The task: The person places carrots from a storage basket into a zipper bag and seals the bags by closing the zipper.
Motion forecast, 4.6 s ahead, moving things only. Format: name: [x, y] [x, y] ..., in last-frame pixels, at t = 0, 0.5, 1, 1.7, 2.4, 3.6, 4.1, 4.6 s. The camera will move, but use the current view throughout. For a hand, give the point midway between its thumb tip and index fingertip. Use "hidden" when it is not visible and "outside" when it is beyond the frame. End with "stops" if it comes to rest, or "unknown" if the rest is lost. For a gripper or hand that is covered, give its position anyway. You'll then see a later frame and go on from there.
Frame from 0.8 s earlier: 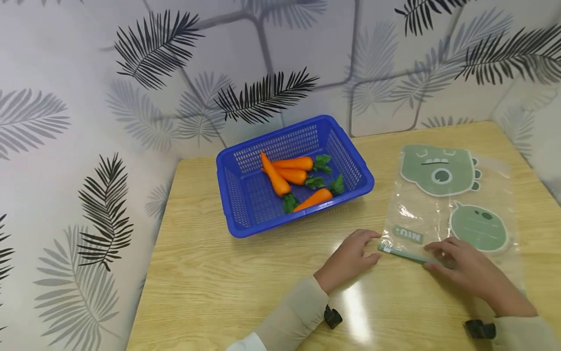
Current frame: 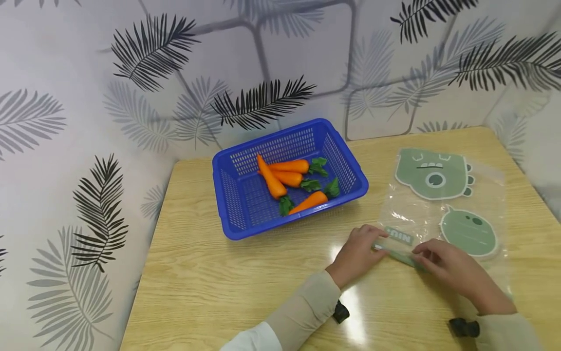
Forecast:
left hand: [381, 238] [381, 236] [378, 223] [386, 226] [384, 232] [384, 232] [380, 225] [381, 229]
right hand: [404, 251] [403, 254] [408, 242] [400, 234] [407, 239] [437, 227] [457, 216] [468, 209]

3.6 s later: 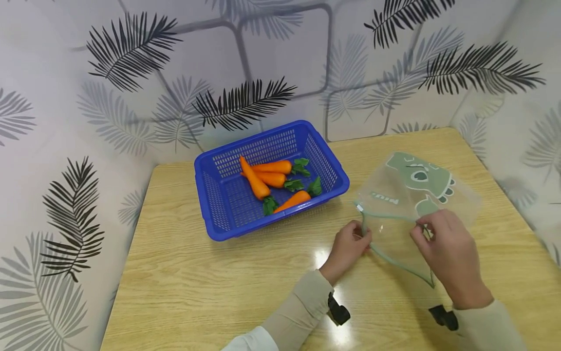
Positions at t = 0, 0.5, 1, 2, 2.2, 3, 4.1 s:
clear zipper bag with green cartoon print: [417, 210] [411, 208] [415, 210] [407, 215] [405, 214] [406, 208] [416, 209]
left hand: [365, 228] [361, 221] [362, 224] [359, 217] [356, 216] [316, 195] [308, 187]
right hand: [412, 219] [429, 208] [437, 200] [406, 204] [402, 200] [406, 193] [410, 196]

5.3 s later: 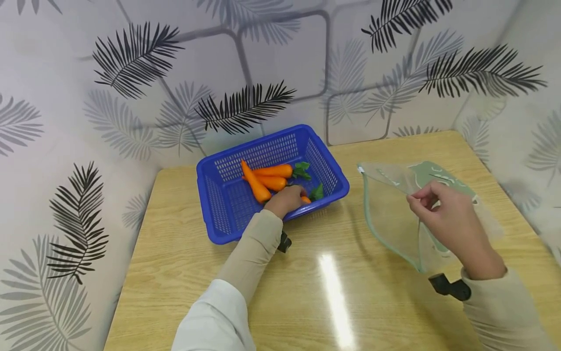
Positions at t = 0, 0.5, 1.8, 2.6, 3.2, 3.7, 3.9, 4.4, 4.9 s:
orange carrot with green leaves: [303, 199] [303, 194] [313, 173] [360, 203] [381, 228] [410, 245] [422, 248] stops
left hand: [307, 196] [305, 194] [313, 173] [348, 203] [374, 226] [400, 241] [407, 242] stops
right hand: [403, 199] [405, 199] [408, 198] [418, 190] stops

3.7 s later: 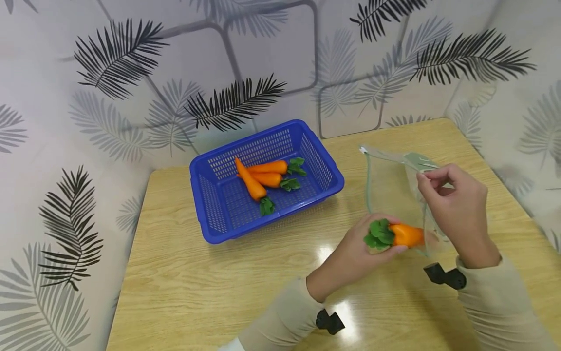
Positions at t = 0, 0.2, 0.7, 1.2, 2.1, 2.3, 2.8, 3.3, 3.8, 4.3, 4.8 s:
orange carrot with green leaves: [404, 235] [415, 237] [411, 237] [413, 237] [405, 213] [415, 198] stops
left hand: [394, 231] [401, 232] [399, 229] [400, 230] [390, 224] [381, 221] [331, 203] [282, 184] [270, 183] [263, 186] [259, 184]
right hand: [412, 178] [413, 179] [413, 180] [412, 180] [413, 179] [414, 178] [420, 176] [429, 174] [432, 173] [428, 174] [425, 174]

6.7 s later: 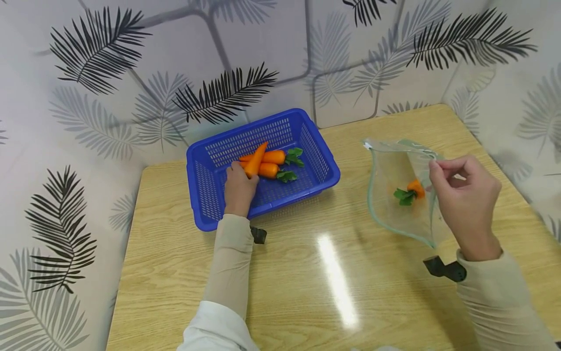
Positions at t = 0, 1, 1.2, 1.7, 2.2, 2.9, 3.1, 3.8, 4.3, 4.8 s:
clear zipper bag with green cartoon print: [408, 190] [407, 190] [406, 190] [408, 189] [409, 190] [406, 191] [406, 190] [401, 191] [398, 191] [395, 192]
orange carrot with green leaves: [254, 163] [256, 150] [261, 147] [282, 161] [296, 180] [346, 210] [357, 215] [390, 225] [402, 227] [404, 227]
left hand: [252, 171] [254, 159] [258, 158] [273, 172] [283, 191] [325, 219] [336, 224] [367, 225] [384, 224] [392, 222]
right hand: [425, 166] [424, 166] [424, 166] [427, 166] [426, 167] [423, 167] [421, 167] [413, 168] [411, 169] [408, 170]

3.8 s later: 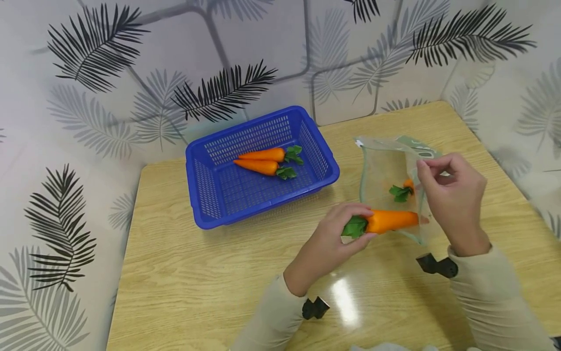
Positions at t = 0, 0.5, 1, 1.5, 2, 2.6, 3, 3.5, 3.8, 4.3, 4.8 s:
orange carrot with green leaves: [388, 221] [401, 224] [402, 224] [405, 225] [395, 207] [405, 201] stops
left hand: [366, 223] [383, 221] [391, 220] [394, 219] [374, 213] [312, 189] [286, 176] [280, 169] [283, 169] [283, 172] [283, 179]

